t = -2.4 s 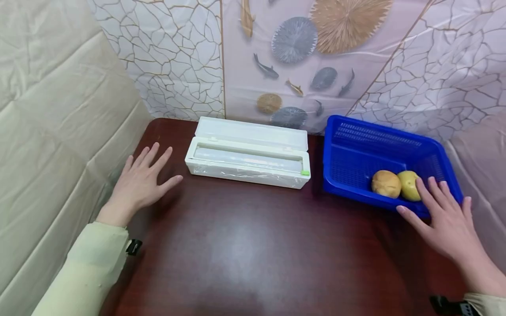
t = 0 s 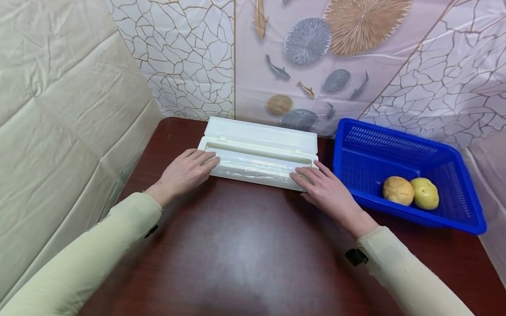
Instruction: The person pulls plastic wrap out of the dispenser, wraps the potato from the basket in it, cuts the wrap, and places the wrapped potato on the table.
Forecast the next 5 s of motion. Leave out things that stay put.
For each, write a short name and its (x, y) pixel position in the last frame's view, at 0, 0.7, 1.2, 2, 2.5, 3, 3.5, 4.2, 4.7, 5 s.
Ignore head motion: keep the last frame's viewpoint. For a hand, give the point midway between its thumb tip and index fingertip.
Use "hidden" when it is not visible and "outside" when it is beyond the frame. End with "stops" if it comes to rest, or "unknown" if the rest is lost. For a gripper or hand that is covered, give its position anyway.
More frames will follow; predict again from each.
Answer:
clear plastic wrap sheet: (257, 172) (256, 165) (257, 160) (258, 152) (258, 145) (260, 135) (262, 124) (264, 115) (263, 116) (260, 131)
left hand: (219, 163) (217, 161) (218, 154) (220, 136) (220, 124) (217, 111) (216, 94) (212, 71) (208, 76) (205, 109)
right hand: (301, 184) (302, 176) (304, 165) (308, 148) (312, 138) (318, 123) (327, 107) (337, 84) (343, 94) (343, 128)

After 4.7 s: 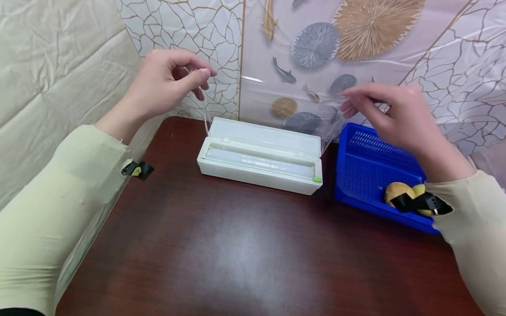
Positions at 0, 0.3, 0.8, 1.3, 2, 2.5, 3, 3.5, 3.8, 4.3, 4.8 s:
clear plastic wrap sheet: (271, 118) (269, 134) (261, 176) (256, 206) (253, 216) (254, 217) (254, 220) stops
left hand: (217, 77) (214, 110) (201, 166) (202, 207) (205, 234) (214, 231) (218, 228) stops
right hand: (352, 99) (351, 133) (336, 189) (316, 228) (297, 251) (296, 252) (302, 252) (304, 249) (303, 249) (305, 251) (332, 207)

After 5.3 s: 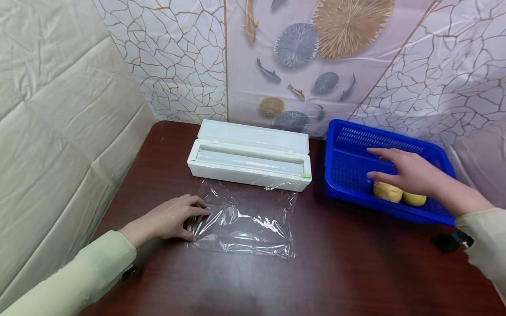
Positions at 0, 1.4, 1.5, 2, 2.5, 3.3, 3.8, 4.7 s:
orange-brown potato: (387, 189) (386, 187) (386, 187) (383, 186) (383, 186) (381, 179) (379, 156) (291, 186)
right hand: (371, 163) (388, 172) (386, 173) (382, 180) (381, 183) (382, 177) (380, 155) (294, 183)

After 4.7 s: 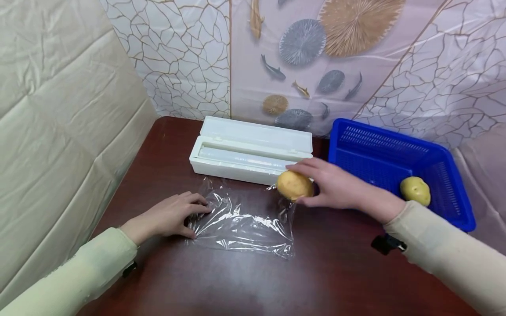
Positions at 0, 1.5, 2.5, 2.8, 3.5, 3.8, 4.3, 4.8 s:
clear plastic wrap sheet: (244, 219) (244, 219) (244, 219) (245, 221) (246, 221) (247, 221) (247, 213) (248, 207)
orange-brown potato: (295, 186) (247, 214) (249, 214) (249, 214) (249, 214) (249, 214) (249, 214) (249, 207)
left hand: (210, 222) (209, 220) (204, 233) (202, 245) (198, 240) (198, 236) (196, 216) (203, 197)
right hand: (297, 183) (251, 209) (286, 243) (290, 260) (293, 254) (294, 254) (298, 237) (303, 214)

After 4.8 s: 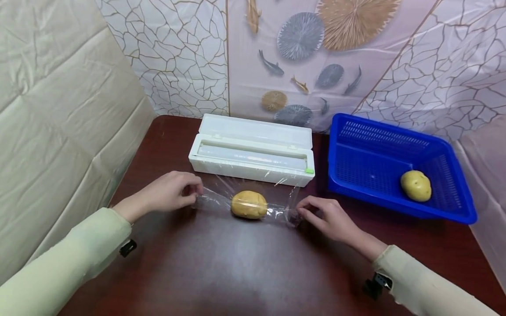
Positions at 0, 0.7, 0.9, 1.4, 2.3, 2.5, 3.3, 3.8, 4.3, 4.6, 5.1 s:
clear plastic wrap sheet: (248, 205) (249, 200) (249, 200) (253, 200) (251, 197) (251, 197) (252, 192) (251, 191) (252, 188) (252, 188) (253, 185)
orange-brown potato: (249, 205) (249, 202) (249, 202) (251, 202) (250, 200) (251, 199) (252, 193) (251, 191) (251, 189) (251, 188) (252, 186)
left hand: (203, 195) (209, 187) (206, 181) (246, 206) (249, 201) (247, 200) (251, 194) (252, 191) (252, 188) stops
right hand: (304, 211) (301, 201) (300, 200) (300, 199) (272, 209) (268, 205) (268, 195) (267, 192) (268, 188) stops

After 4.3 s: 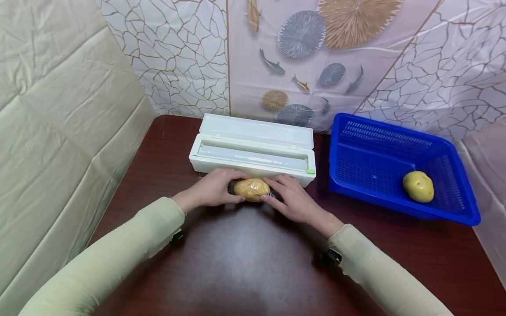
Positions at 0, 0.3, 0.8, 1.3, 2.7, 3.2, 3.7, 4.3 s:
clear plastic wrap sheet: (252, 189) (252, 188) (254, 185) (254, 182) (253, 178) (256, 176) (255, 173) (256, 167)
orange-brown potato: (251, 190) (251, 189) (253, 186) (253, 184) (253, 180) (255, 176) (256, 174) (256, 169)
left hand: (252, 188) (253, 187) (252, 184) (252, 181) (251, 171) (252, 173) (251, 171) (253, 164)
right hand: (268, 188) (268, 190) (269, 187) (276, 188) (266, 180) (266, 176) (267, 174) (268, 166)

